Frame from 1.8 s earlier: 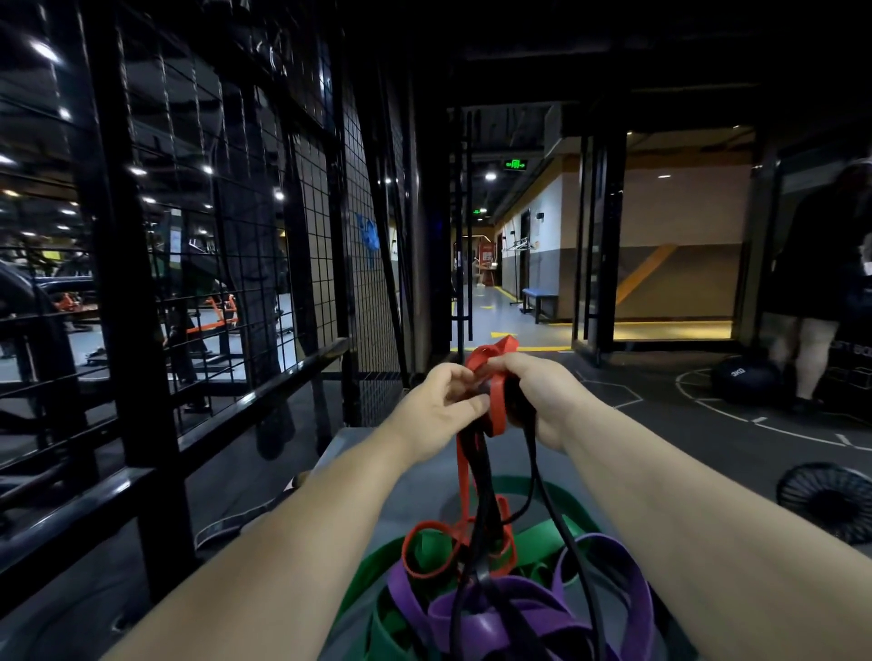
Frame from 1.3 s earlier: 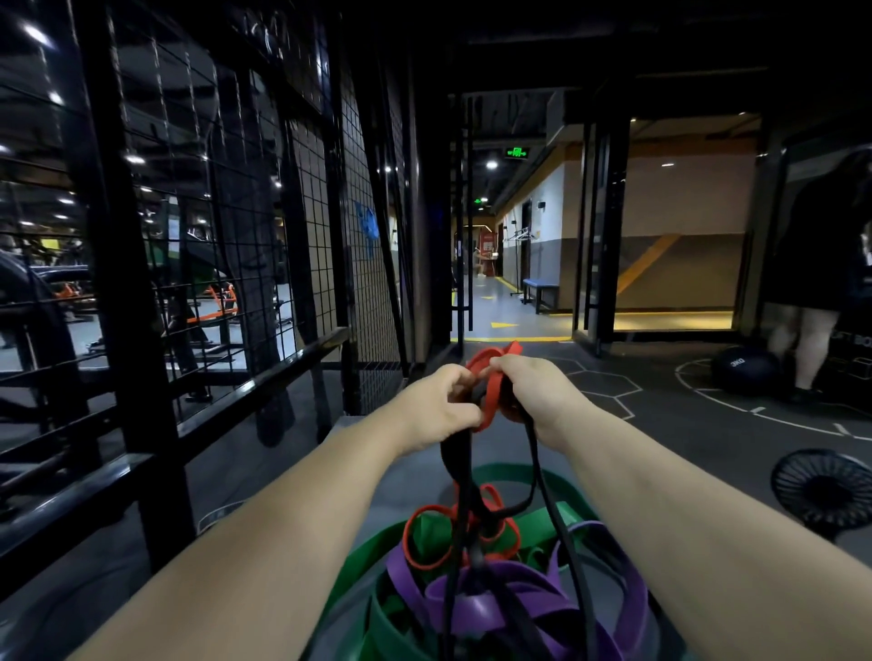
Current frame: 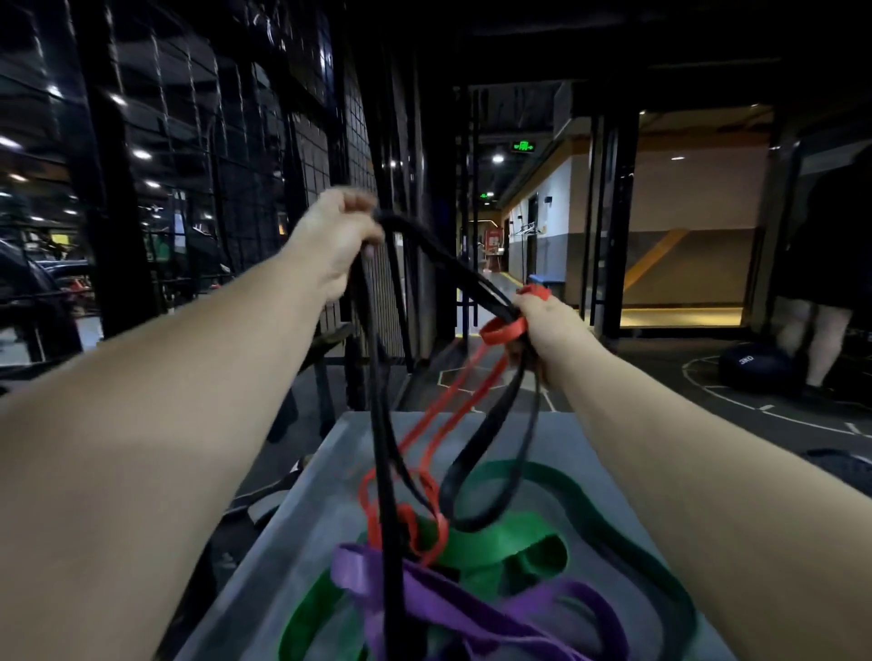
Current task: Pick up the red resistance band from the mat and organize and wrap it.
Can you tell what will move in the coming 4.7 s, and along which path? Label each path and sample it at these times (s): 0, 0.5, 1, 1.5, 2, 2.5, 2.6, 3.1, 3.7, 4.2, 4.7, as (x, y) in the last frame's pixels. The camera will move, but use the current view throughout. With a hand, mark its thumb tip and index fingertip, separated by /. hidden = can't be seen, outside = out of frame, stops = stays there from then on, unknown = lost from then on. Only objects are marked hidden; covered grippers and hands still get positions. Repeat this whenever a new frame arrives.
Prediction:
red resistance band: (443, 429) (533, 467) (530, 496) (525, 500) (527, 484) (539, 493) (544, 491) (547, 449) (596, 362) (532, 543) outside
black resistance band: (422, 395) (488, 467) (473, 469) (478, 473) (499, 498) (470, 484) (459, 478) (372, 637) stops
left hand: (376, 238)/(377, 206) (497, 366)/(499, 358) (501, 332)/(491, 339) (463, 355)/(444, 361) (510, 404)/(503, 387) (498, 343)/(481, 358) (480, 322)/(471, 346) (466, 419)/(448, 408) (546, 480)/(539, 506) (539, 310)/(532, 297) (481, 421)/(489, 453)
right hand: (514, 299)/(503, 309) (505, 322)/(515, 339) (508, 385)/(514, 389) (537, 399)/(523, 412) (504, 371)/(504, 382) (521, 379)/(524, 396) (533, 383)/(532, 397) (557, 275)/(556, 305) (768, 90)/(727, 134) (518, 543)/(507, 490) (536, 581)/(488, 549)

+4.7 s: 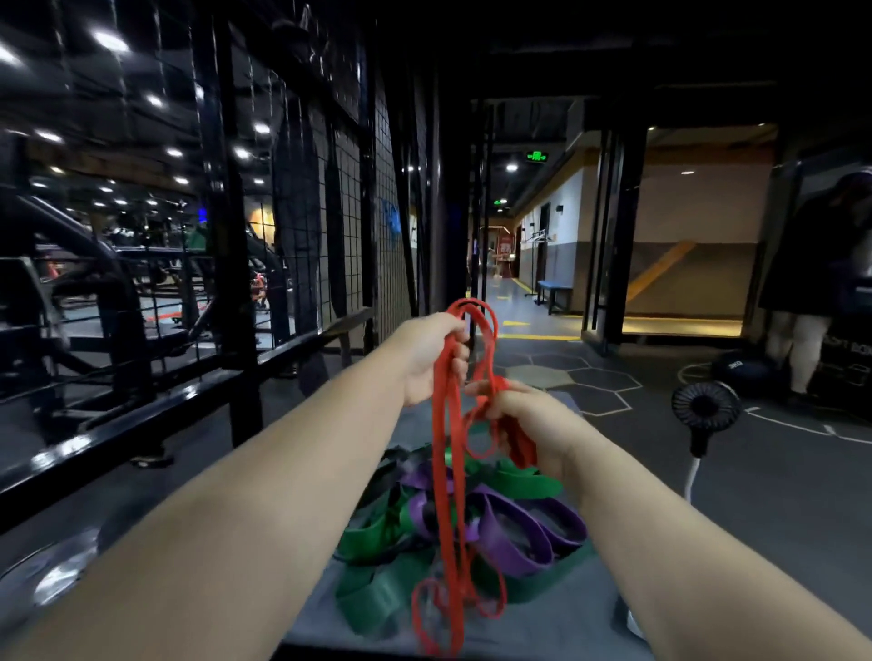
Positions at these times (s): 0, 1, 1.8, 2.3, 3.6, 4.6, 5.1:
red resistance band: (456, 457) (504, 607) (512, 598) (530, 587) (513, 634) (493, 623) (506, 605)
left hand: (463, 330)/(465, 340) (489, 571)/(500, 553) (501, 558)/(506, 572) (491, 597)/(477, 593) (509, 547)/(522, 546) (483, 504)/(482, 542) (483, 518)/(501, 552)
right hand: (489, 417)/(464, 400) (492, 504)/(495, 541) (506, 528)/(510, 454) (543, 515)/(545, 444) (520, 521)/(482, 594) (507, 541)/(521, 608) (520, 534)/(492, 548)

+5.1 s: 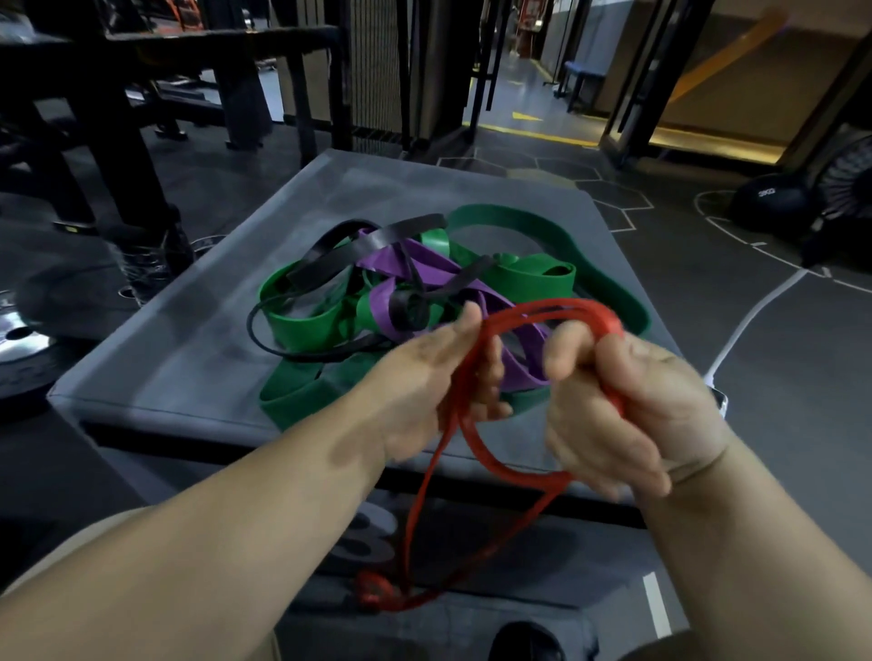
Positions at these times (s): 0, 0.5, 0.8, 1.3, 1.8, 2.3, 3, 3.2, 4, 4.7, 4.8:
red resistance band: (511, 436) (542, 434) (556, 409) (578, 385) (582, 394) (526, 425) (550, 395) (546, 420) (486, 456) (510, 459) (507, 460)
left hand: (487, 307)/(508, 357) (554, 403)/(552, 410) (551, 408)/(527, 416) (501, 445)/(490, 453) (508, 399)/(515, 424) (521, 422)/(538, 410) (513, 421)/(509, 424) (498, 349)/(498, 345) (481, 304)/(471, 349) (533, 373)/(536, 383) (533, 369)/(532, 385)
right hand: (567, 336)/(509, 356) (621, 290)/(550, 220) (707, 228)/(652, 186) (740, 220)/(697, 198) (676, 240)/(645, 223) (514, 326)/(502, 312) (576, 298)/(558, 321) (555, 307)/(531, 359) (528, 338)/(476, 439) (554, 329)/(560, 423) (534, 366)/(559, 425)

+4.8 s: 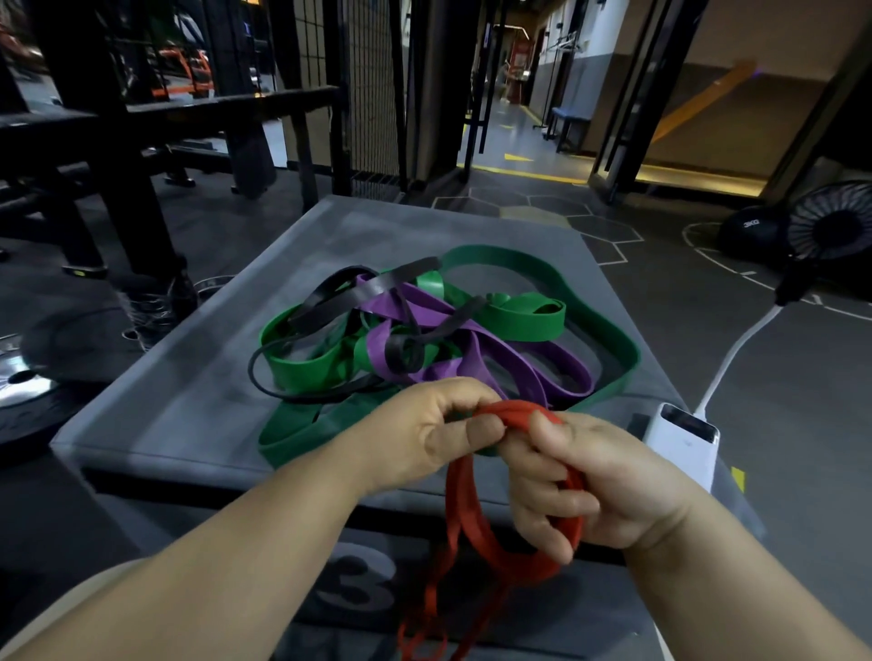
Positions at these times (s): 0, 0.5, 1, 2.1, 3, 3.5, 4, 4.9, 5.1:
red resistance band: (497, 504) (490, 495) (486, 490) (516, 493) (583, 428) (597, 409) (522, 438) (578, 427) (561, 433)
left hand: (519, 416)/(522, 428) (503, 393)/(516, 389) (486, 402)/(501, 378) (510, 402)/(520, 382) (536, 470)/(516, 462) (525, 477)/(528, 482) (504, 471)/(541, 458) (503, 453)/(517, 449) (501, 419)/(513, 423)
right hand: (519, 414)/(546, 469) (532, 414)/(513, 441) (518, 394)/(501, 414) (563, 424)/(564, 447) (659, 293)/(635, 243) (677, 290)/(695, 244) (486, 394)/(537, 304) (610, 313)/(598, 330) (569, 346)/(568, 337)

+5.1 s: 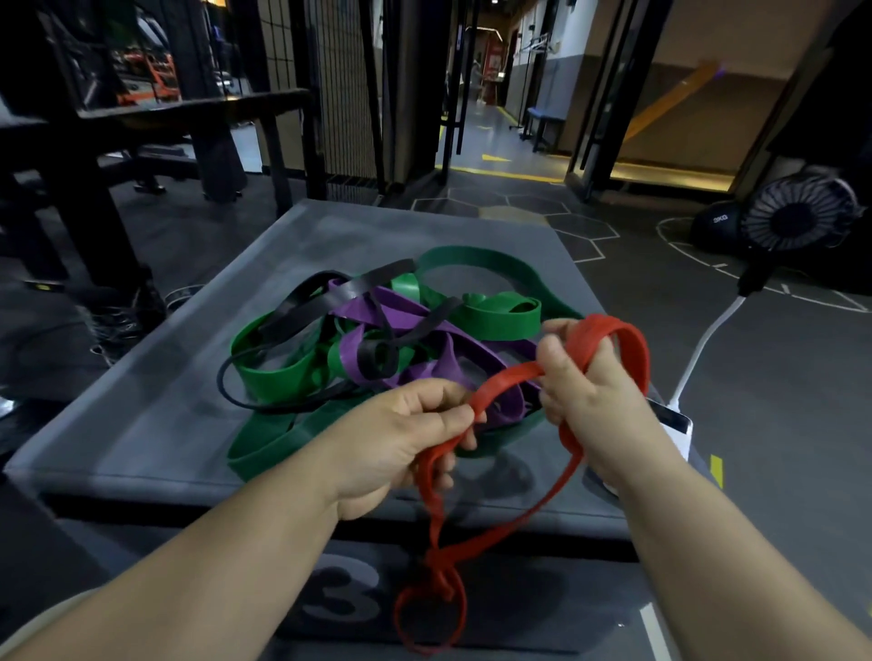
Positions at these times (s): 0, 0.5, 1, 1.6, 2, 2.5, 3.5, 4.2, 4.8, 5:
red resistance band: (531, 429) (490, 464) (463, 481) (480, 496) (491, 479) (520, 474) (557, 411) (589, 393) (545, 418) (530, 418)
left hand: (473, 417)/(484, 421) (435, 365)/(436, 362) (445, 364)/(463, 377) (476, 443)/(454, 412) (439, 387)/(459, 386) (468, 456)/(478, 413) (447, 463)/(473, 456) (464, 440)/(444, 441) (465, 406)/(491, 411) (466, 383)/(474, 407)
right hand: (535, 342)/(538, 333) (496, 376)/(481, 415) (491, 416)/(486, 468) (514, 362)/(515, 446) (531, 388)/(551, 433) (570, 381)/(593, 415) (635, 287)/(610, 297) (708, 271)/(687, 280) (555, 346)/(580, 306) (494, 414)/(507, 320)

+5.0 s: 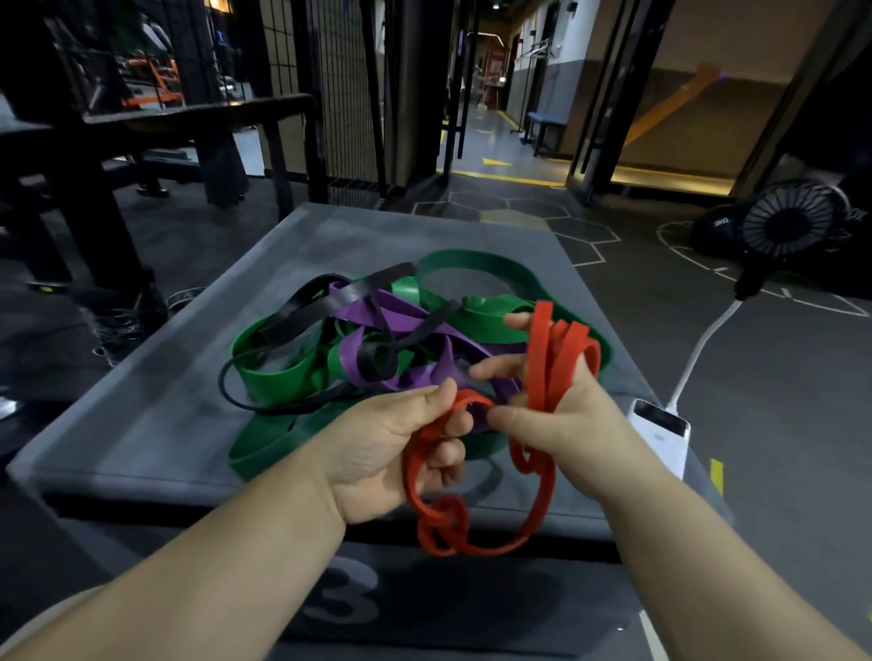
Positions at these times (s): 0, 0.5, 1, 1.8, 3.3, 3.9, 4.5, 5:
red resistance band: (525, 423) (530, 416) (571, 403) (579, 437) (495, 470) (479, 467) (477, 506) (474, 502)
left hand: (461, 387)/(469, 411) (496, 436)/(480, 431) (455, 416)/(466, 378) (434, 413)/(433, 427) (485, 401)/(454, 394) (457, 407)/(457, 408) (449, 404)/(460, 404) (448, 445)/(493, 382)
right hand: (489, 418)/(502, 325) (493, 377)/(522, 306) (557, 342)/(589, 293) (582, 350)/(584, 340) (449, 411)/(471, 430) (453, 444)/(474, 464) (478, 413)/(484, 478) (470, 418)/(479, 480)

